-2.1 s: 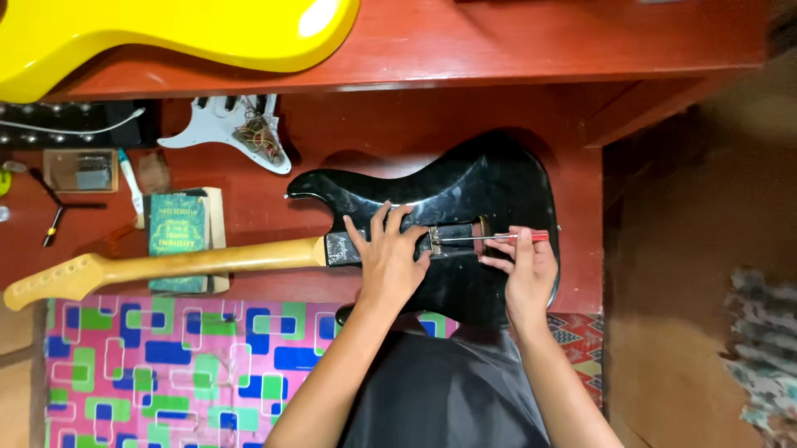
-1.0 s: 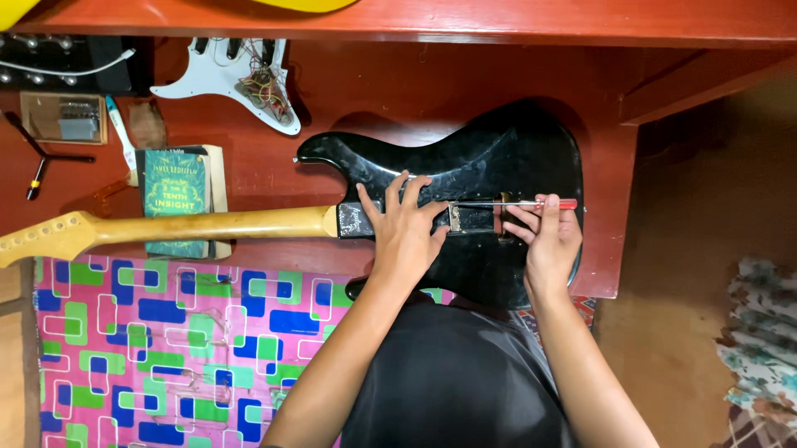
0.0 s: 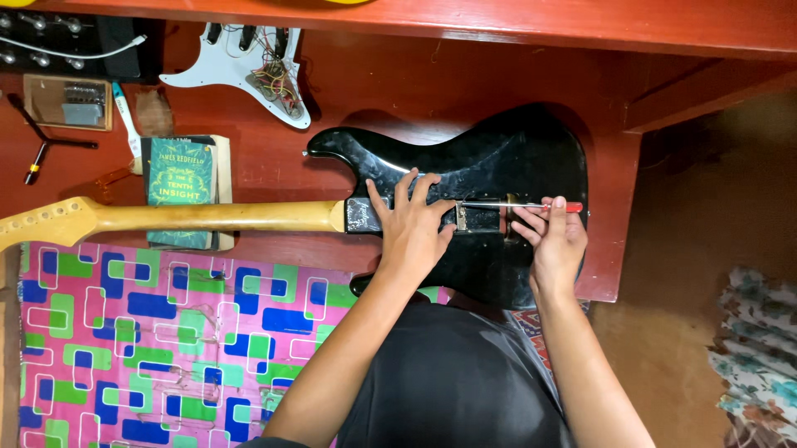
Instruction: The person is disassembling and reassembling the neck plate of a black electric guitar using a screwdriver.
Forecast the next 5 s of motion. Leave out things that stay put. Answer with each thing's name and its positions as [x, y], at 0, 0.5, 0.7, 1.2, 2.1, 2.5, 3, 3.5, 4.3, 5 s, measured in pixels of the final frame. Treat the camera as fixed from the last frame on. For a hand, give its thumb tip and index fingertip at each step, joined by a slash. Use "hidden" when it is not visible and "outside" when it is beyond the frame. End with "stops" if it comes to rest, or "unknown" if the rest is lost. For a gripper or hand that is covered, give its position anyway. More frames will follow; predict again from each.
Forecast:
red-handled screwdriver: [528, 205] [529, 207] [528, 207] [526, 198] [528, 195] [567, 201] [550, 250] [314, 230] [262, 230] [345, 269]
left hand: [450, 229]/[451, 208] [448, 229]/[448, 208] [449, 229]/[449, 208] [449, 229]/[449, 208] [448, 230]/[449, 209] [447, 230]/[447, 209] [447, 249]/[456, 231] [305, 256]/[319, 243] [257, 237]/[261, 226] [304, 277]/[317, 254]
right hand: [564, 198]/[545, 200] [564, 200]/[544, 201] [562, 198]/[543, 200] [555, 193]/[570, 183] [557, 181]/[557, 174] [601, 200]/[607, 181] [606, 221]/[594, 217] [442, 221]/[455, 204] [387, 267]/[385, 229] [352, 281]/[360, 252]

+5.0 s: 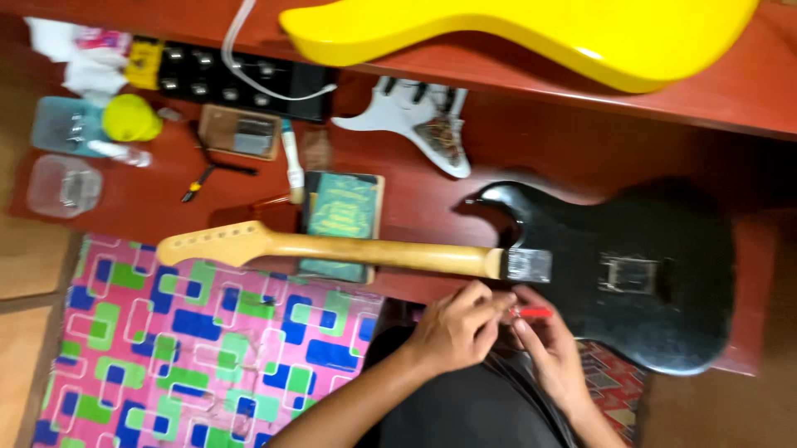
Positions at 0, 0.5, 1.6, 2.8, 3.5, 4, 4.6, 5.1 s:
red-handled screwdriver: [523, 312] [600, 301] [596, 287] [600, 277] [588, 279] [595, 271] [607, 259] [605, 266]
left hand: [493, 318]/[513, 296] [542, 284]/[540, 278] [556, 272]/[563, 266] [623, 287]/[629, 270] [629, 285]/[599, 276] [642, 281]/[628, 254] [620, 266]/[631, 259] [616, 277]/[622, 264]
right hand: [518, 325]/[518, 296] [598, 298]/[589, 296] [587, 283]/[578, 286] [582, 287]/[588, 270] [572, 293]/[579, 269] [578, 280]/[584, 259] [588, 273]/[602, 239] [600, 279]/[601, 261]

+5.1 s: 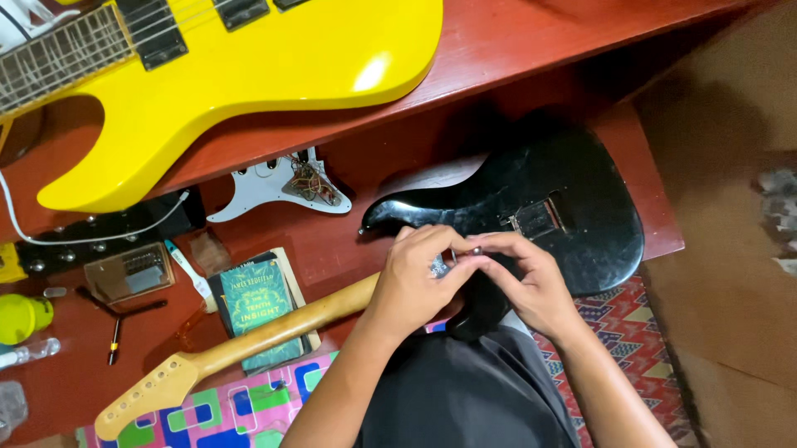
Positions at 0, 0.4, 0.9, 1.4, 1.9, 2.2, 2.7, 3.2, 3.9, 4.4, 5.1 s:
red-handled screwdriver: [471, 251] [470, 248] [459, 265] [475, 255] [479, 251] [477, 250] [473, 249] [474, 256] [492, 253] [486, 253] [482, 256]
left hand: [478, 261]/[476, 248] [474, 255]/[475, 239] [480, 261]/[460, 264] [489, 250]/[471, 265] [497, 242]/[475, 246] [497, 241]/[478, 246] [485, 247]/[466, 242] [493, 260]/[477, 237] [504, 263]/[499, 245] [504, 262]/[482, 252] [499, 260]/[477, 255]
right hand: [478, 262]/[472, 245] [476, 260]/[469, 234] [467, 280]/[458, 259] [471, 278]/[460, 256] [473, 262]/[467, 251] [476, 275]/[466, 250] [469, 273]/[459, 244] [471, 266]/[471, 247] [493, 266]/[487, 241] [478, 265]/[479, 249] [479, 274]/[476, 249]

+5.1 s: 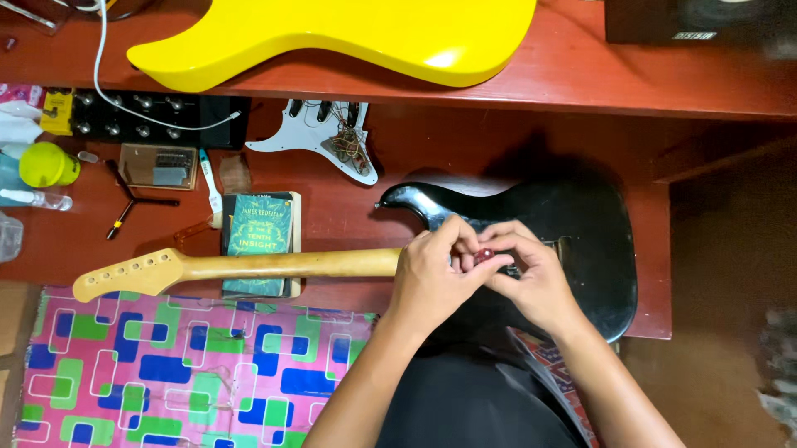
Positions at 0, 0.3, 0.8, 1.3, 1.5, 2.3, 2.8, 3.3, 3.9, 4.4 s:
red-handled screwdriver: [483, 256] [479, 253] [473, 247] [482, 255] [483, 250] [480, 254] [491, 247] [502, 243] [403, 213] [35, 361]
small metal screw: hidden hidden hidden hidden hidden hidden hidden [459, 264] [228, 317] outside
left hand: [499, 261]/[480, 249] [493, 253]/[474, 247] [487, 245]/[482, 231] [502, 256]/[492, 228] [496, 255]/[487, 246] [509, 252]/[498, 245] [514, 247]/[488, 242] [463, 268]/[465, 262] [309, 272]/[304, 270] outside
right hand: [474, 275]/[480, 251] [466, 278]/[472, 246] [464, 270]/[468, 243] [471, 263]/[470, 244] [480, 271]/[475, 249] [483, 270]/[489, 247] [476, 256]/[482, 239] [506, 249]/[502, 242] [407, 204]/[412, 188] [18, 374]/[40, 379]

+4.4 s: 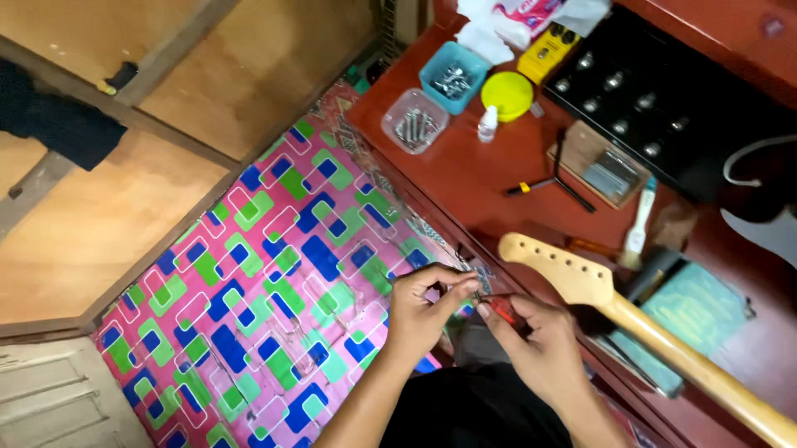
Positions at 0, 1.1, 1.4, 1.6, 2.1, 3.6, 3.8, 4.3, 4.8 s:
red-handled screwdriver: [501, 309] [446, 175] [430, 141] [447, 170] outside outside outside outside hidden
left hand: [476, 283]/[478, 280] [393, 128]/[405, 118] [385, 97]/[397, 78] [399, 134]/[419, 141] [614, 430]/[639, 433] outside outside outside outside
right hand: [485, 310]/[487, 323] [423, 139]/[430, 144] [429, 128]/[408, 151] [459, 159]/[445, 167] outside outside outside outside outside

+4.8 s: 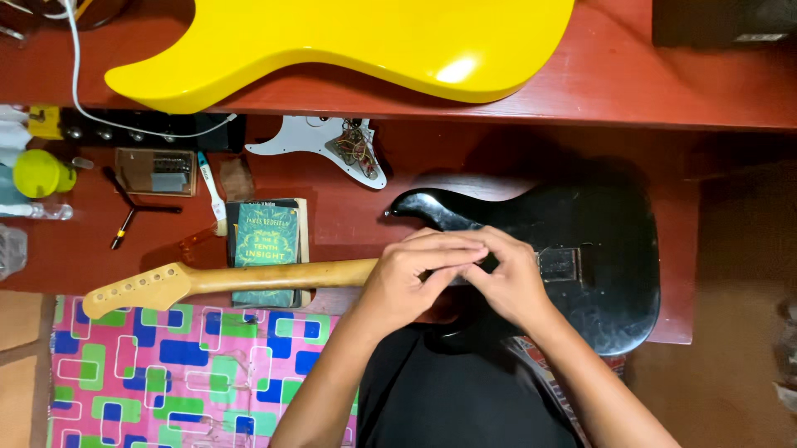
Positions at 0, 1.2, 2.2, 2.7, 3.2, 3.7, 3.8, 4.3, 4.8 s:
left hand: [468, 264]/[485, 253] [475, 261]/[450, 255] [474, 268]/[484, 242] [423, 254]/[440, 240] [427, 265]/[435, 254] [430, 265]/[436, 255] [429, 265]/[436, 255] [460, 270]/[461, 250] [468, 266]/[453, 252]
right hand: [448, 262]/[447, 237] [440, 273]/[445, 246] [461, 262]/[479, 232] [463, 265]/[474, 245] [472, 258]/[480, 246] [466, 266]/[474, 255] [458, 266]/[466, 255] [460, 268]/[462, 242] [450, 271]/[451, 245]

